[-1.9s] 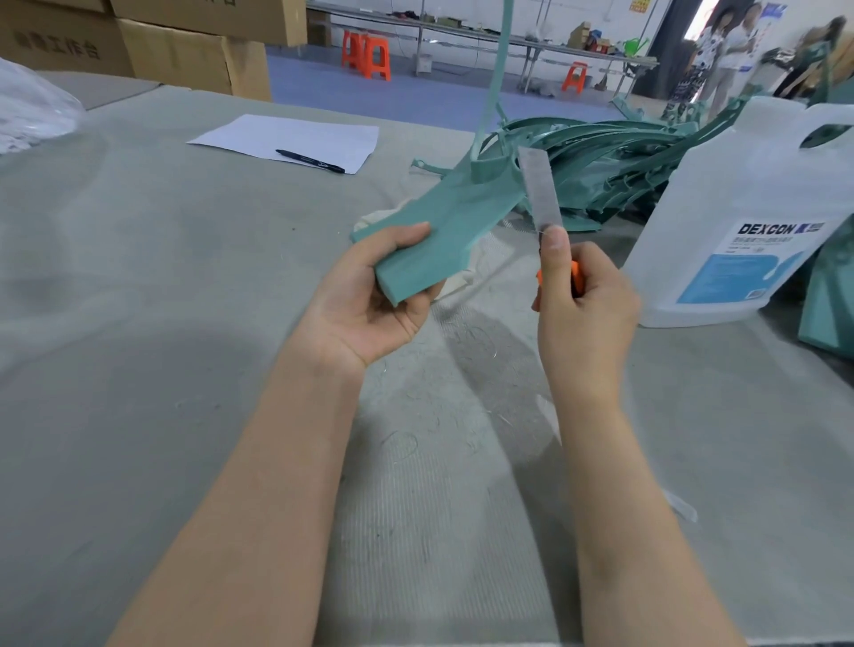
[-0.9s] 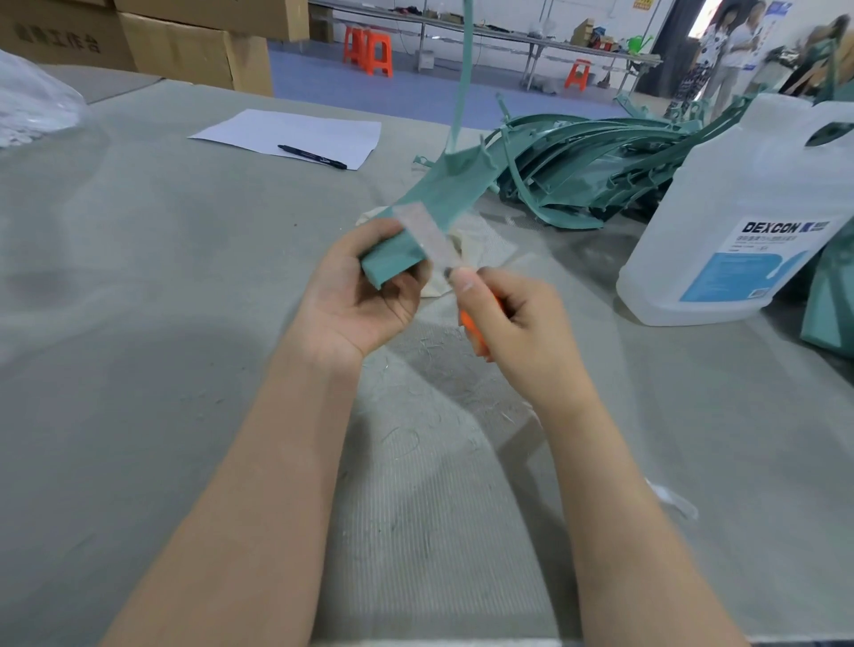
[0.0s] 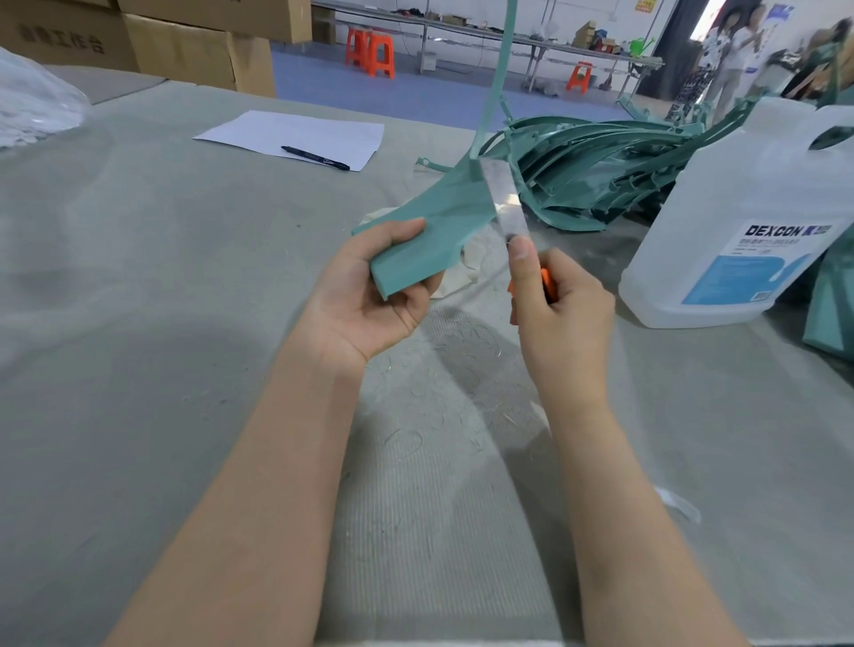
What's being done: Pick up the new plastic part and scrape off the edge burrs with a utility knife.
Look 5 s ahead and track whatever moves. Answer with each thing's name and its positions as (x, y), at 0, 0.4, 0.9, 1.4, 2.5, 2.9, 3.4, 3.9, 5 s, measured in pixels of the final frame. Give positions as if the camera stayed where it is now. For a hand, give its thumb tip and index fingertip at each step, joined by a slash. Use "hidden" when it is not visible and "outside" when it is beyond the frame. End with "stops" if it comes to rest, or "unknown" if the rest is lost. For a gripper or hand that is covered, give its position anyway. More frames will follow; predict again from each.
green curved plastic part: (444, 220) (431, 218) (426, 227) (422, 202) (457, 247) (441, 226) (441, 231) (434, 218) (458, 235)
orange utility knife: (531, 284) (503, 295) (487, 307) (455, 318) (579, 324) (573, 273) (545, 281) (467, 306) (575, 269)
left hand: (427, 229)/(435, 226) (421, 227)/(430, 225) (420, 226)/(421, 229) (414, 222)/(416, 221) (447, 244)/(458, 232) (430, 234)/(441, 233) (434, 238)/(450, 226) (408, 239)/(431, 220) (440, 256)/(442, 252)
right hand: (518, 234)/(523, 301) (491, 243)/(506, 306) (476, 254)/(487, 316) (435, 271)/(443, 326) (578, 229)/(555, 249) (553, 233)/(552, 277) (518, 240)/(522, 283) (422, 279)/(447, 308) (553, 226)/(561, 274)

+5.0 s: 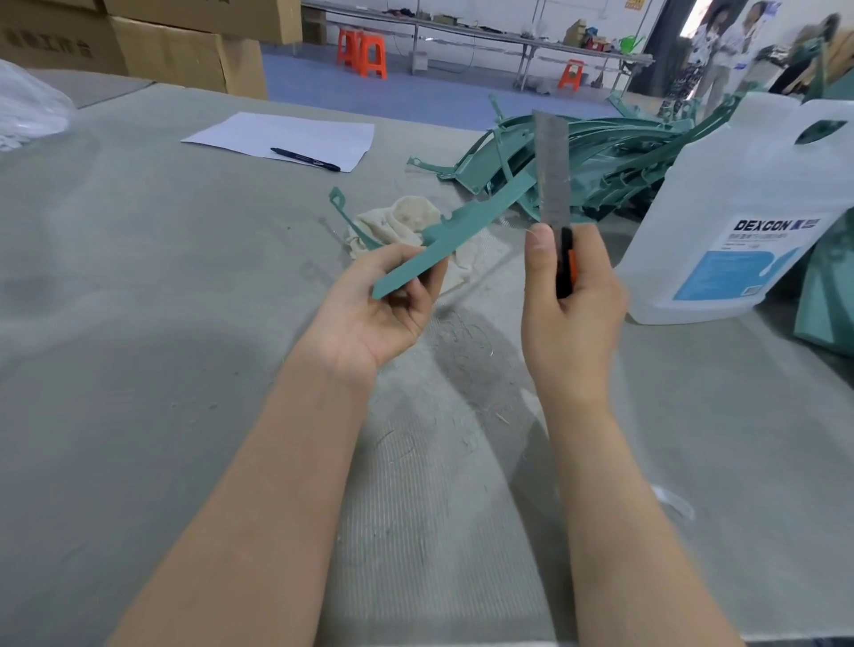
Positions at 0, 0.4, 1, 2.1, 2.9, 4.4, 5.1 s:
green curved plastic part: (447, 235) (427, 246) (419, 234) (434, 223) (417, 233) (421, 207) (399, 213)
orange utility knife: (564, 267) (489, 289) (557, 273) (457, 306) (519, 281) (466, 301) (444, 317)
left hand: (430, 256)/(431, 252) (412, 257)/(422, 252) (391, 245)/(394, 244) (386, 254)/(394, 245) (388, 255)/(391, 252) (384, 244)/(387, 233) (374, 229)/(390, 219)
right hand: (541, 224)/(550, 272) (451, 259)/(472, 289) (541, 225)/(531, 279) (440, 264)/(443, 303) (523, 232)/(507, 286) (439, 263)/(449, 305) (400, 288)/(410, 323)

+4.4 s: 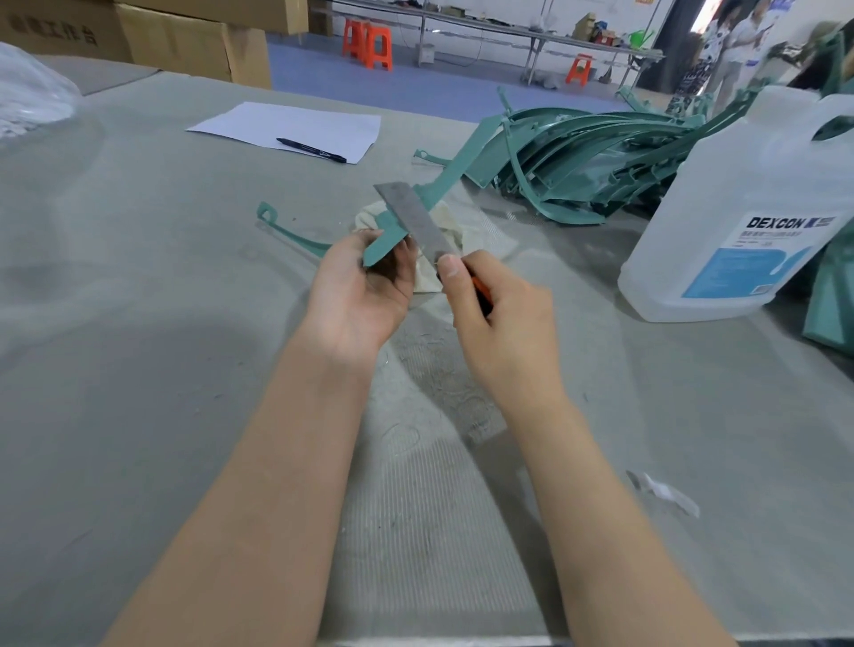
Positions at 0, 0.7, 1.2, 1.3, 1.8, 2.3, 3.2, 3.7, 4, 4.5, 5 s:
green curved plastic part: (430, 197) (407, 203) (435, 195) (453, 192) (472, 224) (466, 168) (430, 182) (381, 179) (346, 182) (438, 207) (442, 220)
orange utility knife: (474, 293) (451, 309) (522, 291) (535, 286) (569, 293) (520, 317) (495, 345) (497, 362) (512, 328) (542, 262) (548, 270)
left hand: (391, 235)/(395, 223) (381, 219)/(397, 209) (419, 214)/(415, 194) (432, 210)/(433, 189) (432, 224)/(432, 204) (429, 200)/(480, 200) (395, 210)/(441, 206) (359, 206)/(374, 197) (334, 207)/(360, 200) (413, 219)/(444, 218) (421, 230)/(453, 231)
right hand: (447, 254)/(456, 297) (408, 279)/(416, 315) (478, 242)/(516, 225) (500, 244)/(544, 214) (540, 242)/(545, 241) (497, 273)/(497, 272) (456, 312)/(454, 285) (445, 330)/(432, 317) (480, 280)/(484, 266) (538, 228)/(525, 243) (551, 222)/(531, 255)

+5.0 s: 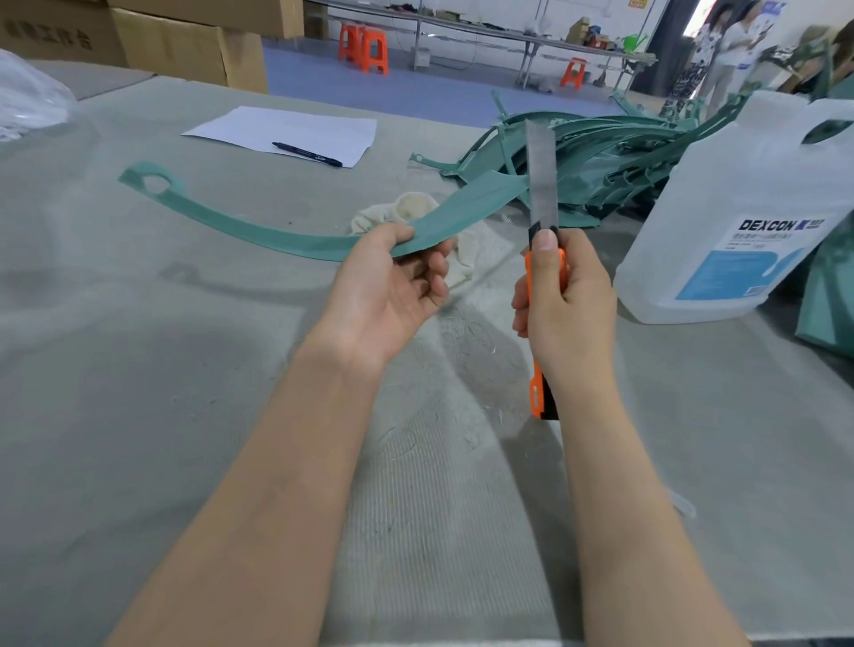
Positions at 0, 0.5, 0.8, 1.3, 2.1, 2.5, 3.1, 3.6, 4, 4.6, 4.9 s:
green curved plastic part: (438, 224) (436, 232) (434, 223) (432, 226) (429, 224) (422, 235) (455, 216) (420, 230) (475, 218) (478, 245) (429, 238)
orange utility knife: (543, 273) (499, 280) (524, 277) (521, 279) (498, 282) (481, 287) (471, 292) (484, 287) (555, 291) (551, 287) (523, 299)
left hand: (417, 235)/(449, 235) (421, 235)/(448, 237) (411, 237)/(439, 236) (406, 238)/(434, 237) (411, 235)/(436, 236) (415, 237)/(432, 243) (417, 231)/(443, 230) (406, 229)/(437, 234) (495, 253)/(501, 230) (480, 239)/(512, 258) (423, 232)/(435, 237)
right hand: (545, 227)/(526, 259) (484, 243)/(476, 275) (515, 234)/(500, 268) (514, 237)/(501, 271) (478, 248)/(469, 280) (460, 257)/(456, 287) (447, 265)/(445, 290) (463, 255)/(458, 282) (530, 233)/(543, 259) (520, 251)/(543, 268) (522, 234)/(502, 281)

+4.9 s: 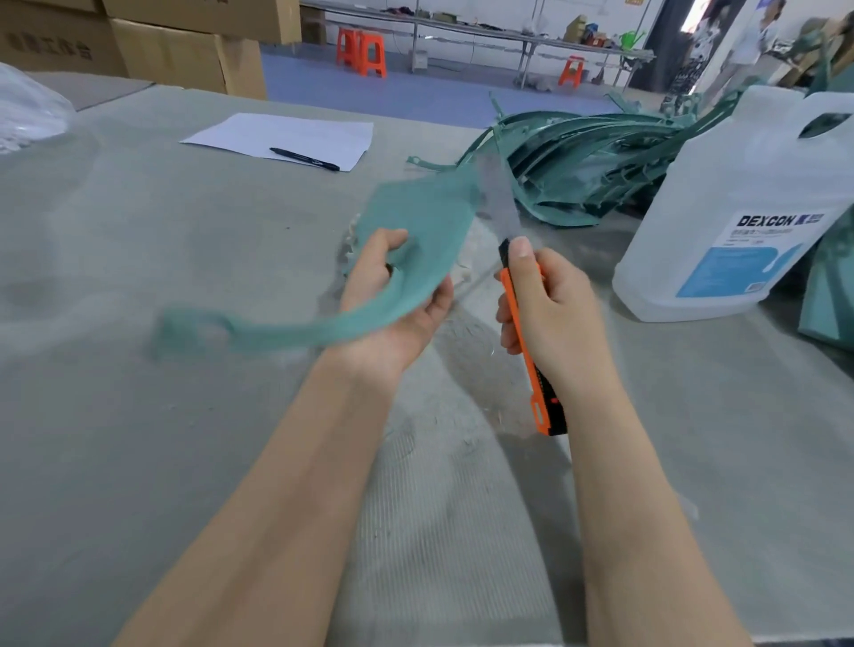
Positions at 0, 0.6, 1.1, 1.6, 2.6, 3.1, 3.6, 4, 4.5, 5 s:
green curved plastic part: (424, 240) (432, 226) (436, 228) (427, 233) (442, 211) (432, 225) (443, 213) (432, 228) (435, 231) (446, 204)
orange utility knife: (520, 300) (498, 299) (490, 303) (476, 307) (459, 312) (480, 303) (454, 314) (475, 303) (474, 306) (460, 313)
left hand: (419, 234)/(431, 240) (436, 235)/(434, 239) (438, 233)/(445, 233) (426, 228)/(434, 233) (422, 235)/(424, 238) (438, 231)/(446, 233) (423, 238)/(430, 233) (432, 231)/(441, 234) (438, 228)/(439, 229) (420, 237)/(424, 235)
right hand: (518, 235)/(498, 282) (485, 241)/(493, 309) (483, 243)/(487, 308) (466, 251)/(472, 311) (446, 256)/(455, 318) (476, 244)/(484, 310) (445, 259)/(453, 325) (471, 245)/(479, 311) (471, 245)/(464, 308) (455, 252)/(458, 314)

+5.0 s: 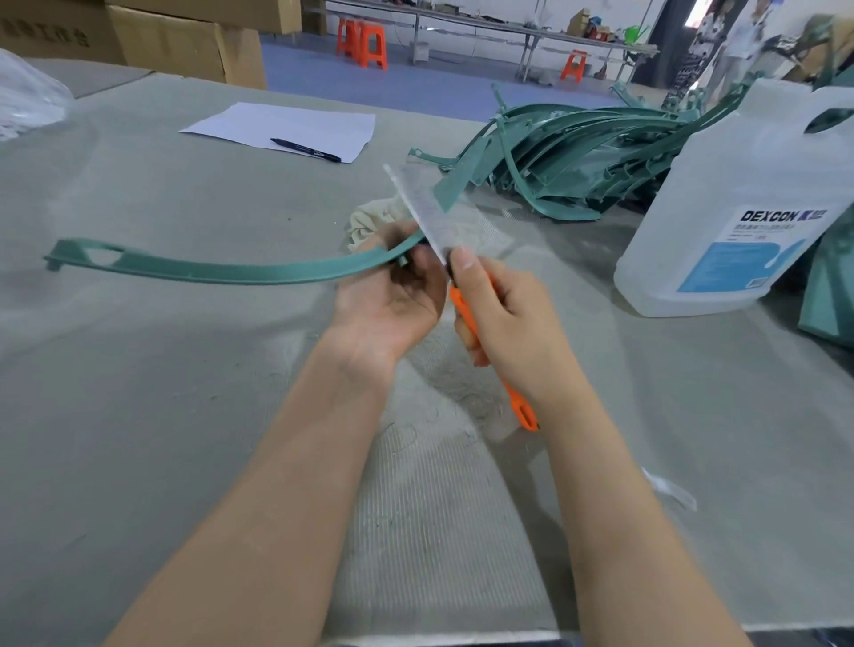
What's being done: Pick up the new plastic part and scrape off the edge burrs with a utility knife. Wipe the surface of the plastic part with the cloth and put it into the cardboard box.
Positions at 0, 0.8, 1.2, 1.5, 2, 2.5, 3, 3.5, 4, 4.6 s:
green curved plastic part: (450, 195) (317, 205) (291, 228) (312, 217) (366, 179) (389, 173) (459, 195) (423, 207) (387, 186) (354, 170)
orange utility knife: (463, 304) (576, 365) stops
off-white cloth rag: (384, 221) (411, 226) (438, 161) (485, 95) (429, 202) (462, 206) (563, 255) (476, 205) (441, 212) (403, 224)
left hand: (423, 228)/(427, 225) (340, 212)/(343, 205) (327, 234)/(316, 233) (343, 223)/(337, 213) (413, 226)/(409, 209) (426, 210)/(420, 207) (463, 224)/(465, 216) (447, 269)/(462, 268) (431, 235)/(434, 211) (381, 209)/(379, 193)
right hand: (458, 243)/(461, 306) (403, 234)/(439, 214) (484, 123)/(482, 123) (568, 27)/(574, 28) (432, 229)/(445, 186) (452, 221)/(437, 222) (581, 229)/(553, 232) (492, 195)/(468, 194) (447, 224)/(447, 188) (404, 242)/(409, 205)

